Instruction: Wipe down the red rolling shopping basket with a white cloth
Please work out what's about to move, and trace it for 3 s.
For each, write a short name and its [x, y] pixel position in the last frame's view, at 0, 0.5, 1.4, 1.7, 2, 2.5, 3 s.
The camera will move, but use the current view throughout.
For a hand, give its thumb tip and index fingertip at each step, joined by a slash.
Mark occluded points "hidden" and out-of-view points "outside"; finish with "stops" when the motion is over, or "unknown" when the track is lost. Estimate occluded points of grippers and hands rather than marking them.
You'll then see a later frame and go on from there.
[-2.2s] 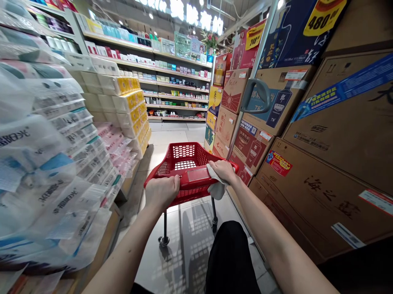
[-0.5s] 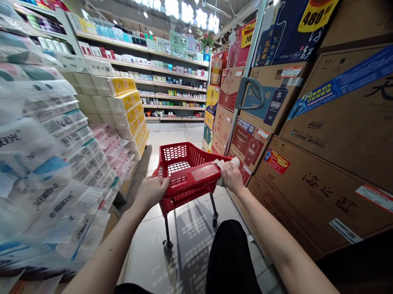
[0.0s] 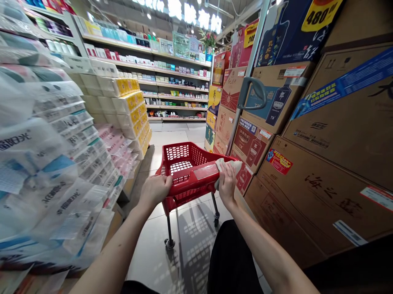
white cloth: [226, 168] [206, 177] [201, 177] stops
left hand: [171, 176]/[168, 190] [171, 178]/[169, 190] [179, 178]/[177, 189] [180, 178]/[178, 189] [181, 179]/[180, 191] [180, 176]/[181, 180] [178, 175]/[181, 177]
right hand: [223, 173]/[220, 164] [204, 188]/[201, 170] [195, 164]/[199, 170] [192, 171]/[198, 170] [194, 168]/[198, 170] [191, 178]/[191, 178] [185, 175]/[190, 180]

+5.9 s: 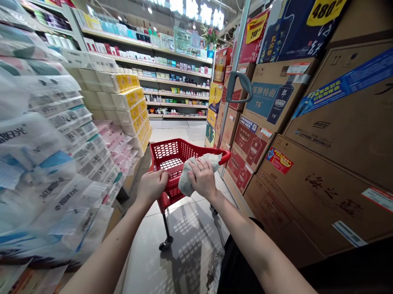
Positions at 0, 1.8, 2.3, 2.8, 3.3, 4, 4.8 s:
red rolling shopping basket: [176, 166] [179, 167] [177, 169] [176, 168] [177, 169] [177, 174] [166, 179]
white cloth: [193, 172] [201, 175] [189, 184] [186, 184] [193, 188] [211, 173] [211, 173]
left hand: [166, 174]/[169, 180] [173, 170]/[178, 166] [169, 172]/[174, 166] [170, 174]/[174, 169] [178, 178]/[183, 173] [181, 182]/[183, 187] [184, 183]/[186, 184]
right hand: [190, 173]/[189, 163] [194, 167]/[197, 169] [187, 176]/[188, 179] [181, 172]/[184, 179] [189, 177]/[193, 183] [195, 187]/[197, 187] [193, 185]/[198, 187]

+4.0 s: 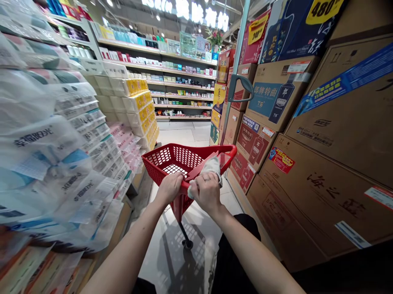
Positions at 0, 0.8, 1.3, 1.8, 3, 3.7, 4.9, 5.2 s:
red rolling shopping basket: [178, 170] [168, 175] [162, 177] stops
white cloth: [209, 170] [210, 170] [205, 174] [200, 183] hidden [196, 177] [207, 194] [203, 190]
left hand: [182, 177]/[184, 183] [185, 179]/[187, 180] [185, 179]/[186, 182] [185, 183]/[187, 176] [187, 181]/[187, 172] stops

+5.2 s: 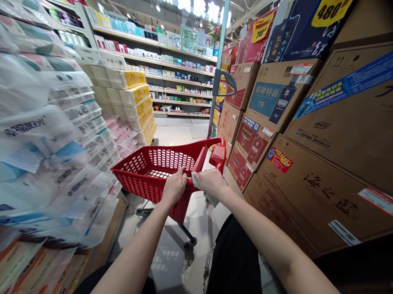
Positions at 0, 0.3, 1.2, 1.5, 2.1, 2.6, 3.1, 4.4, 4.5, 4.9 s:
red rolling shopping basket: [163, 175] [164, 174] [166, 175] [167, 178] [166, 181] [166, 180] [167, 181] [153, 191] stops
white cloth: [204, 188] [193, 176] [201, 177] [218, 183] [213, 172] [216, 169] [220, 158] [199, 177] [198, 177] [196, 176]
left hand: [186, 174]/[186, 168] [188, 174]/[187, 169] [188, 181]/[190, 179] [194, 181]/[195, 181] [196, 182]/[193, 187] [188, 183]/[184, 187] [194, 182]/[192, 183] [181, 190]/[181, 192] [181, 190]/[181, 192] [181, 191]/[182, 189]
right hand: [194, 177]/[201, 180] [194, 178]/[198, 179] [198, 182]/[208, 179] [208, 169]/[214, 173] [208, 173]/[211, 174] [210, 166]/[214, 169] [215, 160]/[219, 165] [203, 175]/[203, 174] [202, 175]/[202, 175] [188, 184]/[189, 183]

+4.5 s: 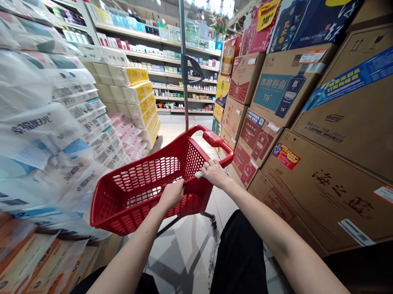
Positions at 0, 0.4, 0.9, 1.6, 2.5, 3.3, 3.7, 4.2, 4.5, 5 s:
red rolling shopping basket: [156, 187] [156, 187] [159, 185] [162, 187] [163, 183] [168, 183] [170, 182] [171, 183] [170, 182] [171, 179]
white cloth: [201, 173] [198, 172] [204, 172] [194, 182] [210, 167] [207, 175] [199, 182] [195, 184] [201, 179] [216, 162]
left hand: [184, 186]/[184, 188] [184, 187]/[185, 185] [178, 191]/[176, 194] [185, 196]/[184, 194] [175, 201]/[175, 199] [180, 200]/[179, 197] [180, 200]/[180, 197] [184, 199]/[183, 196] [179, 200]/[180, 197] [180, 198]/[180, 196]
right hand: [205, 170]/[205, 171] [191, 180]/[192, 179] [208, 170]/[207, 170] [198, 179]/[198, 178] [212, 167]/[212, 166] [208, 172]/[211, 171] [201, 178]/[202, 177] [199, 182]/[201, 180] [203, 178]/[205, 175] [223, 165]/[218, 160]

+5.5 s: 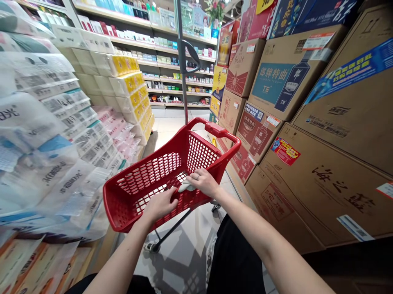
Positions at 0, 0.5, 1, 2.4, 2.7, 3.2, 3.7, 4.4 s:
red rolling shopping basket: [163, 180] [163, 180] [165, 181] [163, 180] [163, 180] [164, 179] [170, 174] [176, 171]
white cloth: [187, 185] [213, 159] [204, 170] [167, 199] [197, 176] [197, 177] [183, 189] [174, 197]
left hand: [176, 199]/[176, 195] [177, 198]/[177, 193] [164, 204]/[163, 205] [154, 198]/[158, 205] [152, 199]/[157, 207] [158, 198]/[158, 209] [163, 196]/[164, 208] [160, 193]/[167, 192]
right hand: [195, 181]/[189, 177] [217, 164]/[215, 156] [208, 170]/[202, 164] [172, 193]/[175, 191] [200, 174]/[201, 172] [198, 174]/[201, 173] [184, 187]/[187, 182] [175, 196]/[179, 190]

